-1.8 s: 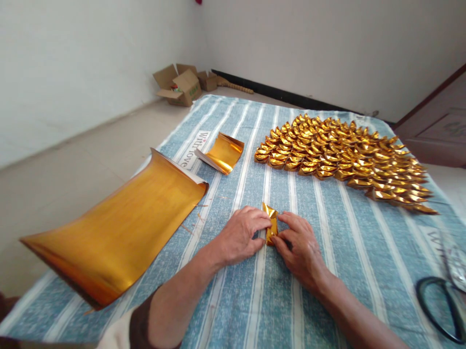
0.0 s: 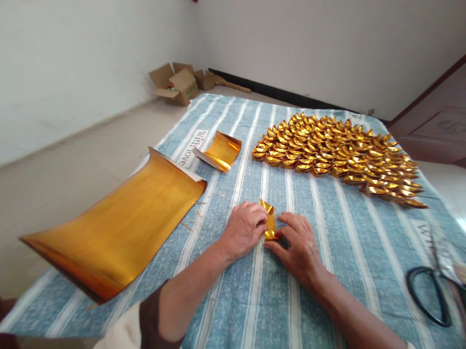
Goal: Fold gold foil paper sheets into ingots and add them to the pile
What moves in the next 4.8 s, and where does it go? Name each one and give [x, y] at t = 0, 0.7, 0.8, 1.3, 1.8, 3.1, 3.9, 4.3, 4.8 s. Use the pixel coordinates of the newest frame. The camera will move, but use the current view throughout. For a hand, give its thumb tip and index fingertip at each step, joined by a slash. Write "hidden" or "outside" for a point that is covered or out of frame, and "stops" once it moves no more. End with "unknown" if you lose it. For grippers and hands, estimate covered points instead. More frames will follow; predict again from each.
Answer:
left hand: [266, 227]/[267, 228] [266, 227]/[267, 228] [266, 227]/[267, 228] [265, 227]/[265, 228] [265, 225]/[267, 227] [274, 215]/[269, 225] [274, 216]/[272, 224] stops
right hand: [269, 238]/[274, 237] [267, 234]/[270, 238] [267, 235]/[270, 238] [273, 233]/[277, 239] [268, 233]/[272, 232] [275, 235]/[277, 236] [278, 226]/[283, 231] [279, 225]/[285, 231] [276, 228]/[281, 233]

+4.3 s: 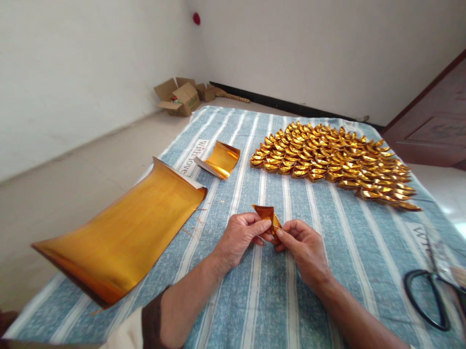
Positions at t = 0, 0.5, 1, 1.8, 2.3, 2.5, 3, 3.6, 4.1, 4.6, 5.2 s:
small folded gold foil ingot: [270, 221] [271, 221] [271, 223] [272, 233] [266, 235] [265, 233] [265, 226] stops
left hand: [273, 221]/[271, 229] [274, 223]/[270, 231] [275, 229]/[271, 233] [268, 227]/[267, 228] [261, 235]/[268, 231] [264, 234]/[269, 232] [265, 233]/[268, 228] [257, 232]/[267, 216] [261, 230]/[268, 218] [260, 230]/[268, 219] [261, 231]/[267, 226]
right hand: [276, 229]/[282, 235] [273, 232]/[279, 238] [271, 239]/[276, 243] [283, 236]/[278, 228] [274, 246]/[266, 244] [272, 244]/[263, 243] [268, 235]/[266, 239] [266, 233]/[268, 238] [265, 233]/[264, 234] [263, 232]/[263, 236] [264, 233]/[261, 240]

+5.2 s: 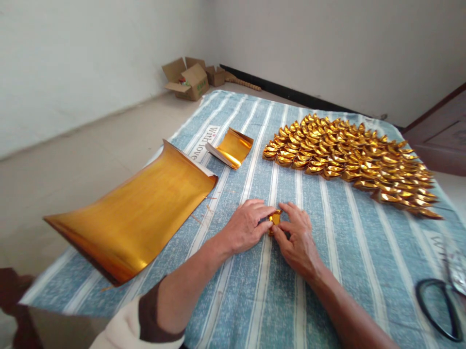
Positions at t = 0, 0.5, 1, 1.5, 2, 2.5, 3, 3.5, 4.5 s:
right hand: [274, 226]/[270, 232] [274, 225]/[276, 231] [273, 226]/[275, 232] [274, 226]/[277, 229] [272, 228]/[277, 235] [269, 231]/[277, 230] [275, 227]/[279, 233] [279, 224]/[281, 227] [285, 222]/[288, 230]

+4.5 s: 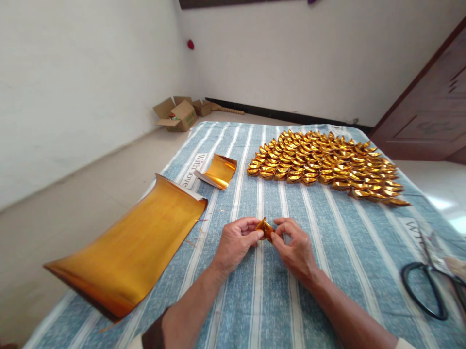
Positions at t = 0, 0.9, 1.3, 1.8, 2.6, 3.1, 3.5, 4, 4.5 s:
left hand: [264, 234]/[264, 224] [265, 227]/[261, 232] [265, 227]/[263, 231] [265, 227]/[262, 229] [267, 229]/[267, 228] [268, 230]/[269, 234] [268, 231]/[269, 237] [263, 227]/[263, 231] [263, 229]/[264, 231]
right hand: [273, 232]/[277, 240] [269, 234]/[271, 242] [269, 234]/[270, 242] [267, 234]/[268, 241] [268, 234]/[269, 241] [268, 234]/[270, 243] [268, 234]/[270, 242] [268, 239]/[265, 227] [268, 240]/[263, 236]

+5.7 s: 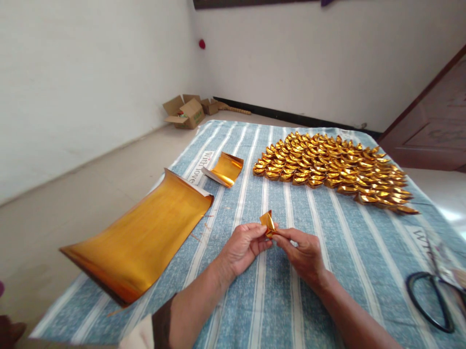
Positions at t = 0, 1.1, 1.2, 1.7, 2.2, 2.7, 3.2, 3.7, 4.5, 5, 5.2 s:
small folded gold foil ingot: [269, 224] [275, 225] [275, 224] [271, 226] [269, 226] [273, 224] [275, 237] stops
left hand: [270, 229]/[274, 228] [268, 227]/[270, 226] [269, 229]/[270, 227] [271, 231]/[273, 229] [272, 231]/[274, 229] [271, 229]/[272, 226] [271, 237]/[273, 234] stops
right hand: [275, 237]/[270, 233] [279, 236]/[273, 226] [275, 239]/[273, 227] [276, 241]/[270, 230] [276, 242]/[268, 233] [283, 238]/[273, 229] [287, 239]/[279, 243] [279, 234]/[278, 244] [282, 235]/[279, 242] stops

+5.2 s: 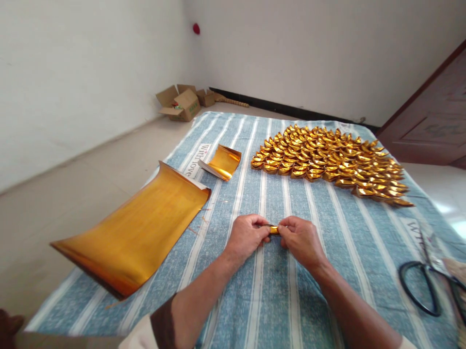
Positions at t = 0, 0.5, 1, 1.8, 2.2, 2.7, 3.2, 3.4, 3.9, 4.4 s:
left hand: [271, 229]/[272, 229] [269, 230]/[271, 228] [269, 228]/[271, 227] [269, 229]/[271, 228] [270, 229]/[271, 227] [268, 230]/[271, 228] [265, 225]/[270, 225] [266, 227]/[269, 225] [268, 228]/[270, 225] [268, 218]/[270, 218]
right hand: [281, 227]/[277, 233] [282, 227]/[277, 233] [282, 227]/[277, 232] [276, 227]/[277, 231] [282, 229]/[278, 231] [283, 227]/[276, 231] [281, 227]/[279, 228] [282, 234]/[279, 232] [281, 237]/[279, 239] [284, 232]/[284, 233]

